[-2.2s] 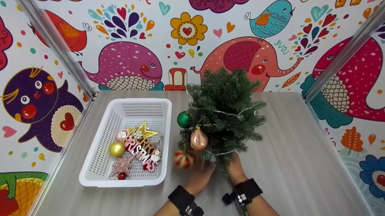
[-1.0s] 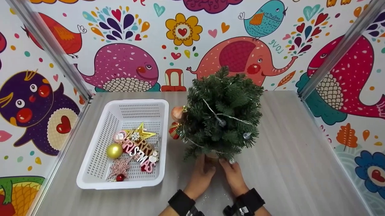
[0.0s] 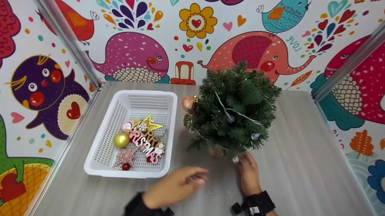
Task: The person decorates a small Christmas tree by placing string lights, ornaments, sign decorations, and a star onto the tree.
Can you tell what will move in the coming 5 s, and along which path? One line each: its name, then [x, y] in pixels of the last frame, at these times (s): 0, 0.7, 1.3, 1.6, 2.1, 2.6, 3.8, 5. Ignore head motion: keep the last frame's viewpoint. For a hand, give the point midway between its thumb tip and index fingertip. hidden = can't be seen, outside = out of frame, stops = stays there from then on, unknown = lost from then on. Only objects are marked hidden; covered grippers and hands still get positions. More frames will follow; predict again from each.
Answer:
gold ball ornament: [122, 140] hidden hidden hidden [136, 123] [172, 145] [214, 192] [214, 181]
left hand: [200, 170] [130, 128] [132, 136] [131, 138] [141, 122] [178, 138] [225, 193] [216, 171]
right hand: [238, 158] [242, 156] [240, 157] [239, 157] [244, 155] [266, 166] [220, 163] [223, 171]

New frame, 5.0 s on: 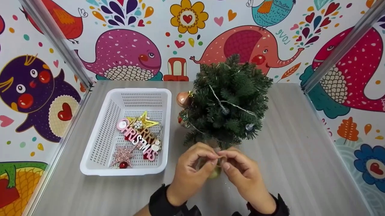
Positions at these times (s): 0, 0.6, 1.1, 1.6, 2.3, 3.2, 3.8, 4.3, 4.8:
gold ball ornament: [213, 172] [208, 170] [205, 151] [206, 154] [204, 159] [207, 150] stops
pink glitter star ornament: [123, 155] [123, 155] [123, 155] [123, 155] [123, 155] [123, 155] [126, 161] [126, 156] [131, 135]
left hand: [215, 162] [216, 161] [204, 136] [204, 142] [189, 140] [131, 146] [126, 158] [126, 159] [130, 140]
right hand: [221, 162] [215, 162] [214, 140] [214, 146] [211, 150] [241, 169] [247, 169] [246, 169] [243, 170]

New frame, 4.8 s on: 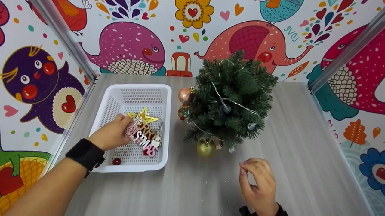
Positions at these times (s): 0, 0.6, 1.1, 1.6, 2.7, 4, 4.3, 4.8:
pink glitter star ornament: [132, 129] [166, 142] [199, 159] [209, 174] [226, 176] [232, 149] [230, 148] [228, 151]
left hand: [131, 134] [168, 138] [205, 159] [215, 176] [225, 179] [232, 135] [233, 119] [228, 123]
right hand: [242, 170] [232, 171] [222, 156] [219, 154] [230, 154] [241, 138] [243, 123] [241, 126]

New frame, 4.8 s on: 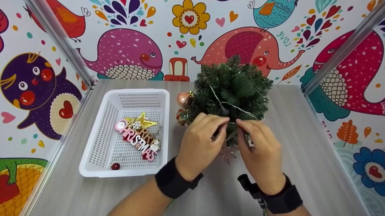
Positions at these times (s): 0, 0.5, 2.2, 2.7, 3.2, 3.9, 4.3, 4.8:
pink glitter star ornament: [227, 152] [226, 157] [221, 147] stops
small red ball ornament: [115, 166] [115, 166] [115, 166] hidden hidden [156, 136] [194, 156] [207, 160]
left hand: [227, 125] [227, 132] [121, 168] [115, 170] unknown
right hand: [239, 128] [240, 132] [255, 151] [256, 153] [254, 155] [246, 158] [219, 167] [228, 159]

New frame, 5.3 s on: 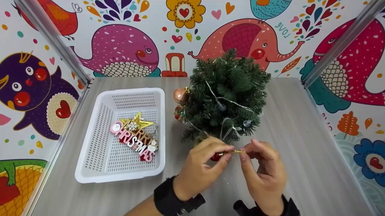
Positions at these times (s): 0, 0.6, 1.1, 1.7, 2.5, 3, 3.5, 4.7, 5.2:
small red ball ornament: [215, 157] [225, 164] [233, 164] [256, 149] [250, 132] [246, 134] [242, 136] stops
left hand: [232, 156] [241, 164] [246, 164] [257, 137] [247, 118] [249, 122] [183, 133] [207, 146] [209, 144]
right hand: [247, 150] [256, 154] [255, 155] [270, 128] [260, 115] [256, 120] [267, 134] unknown

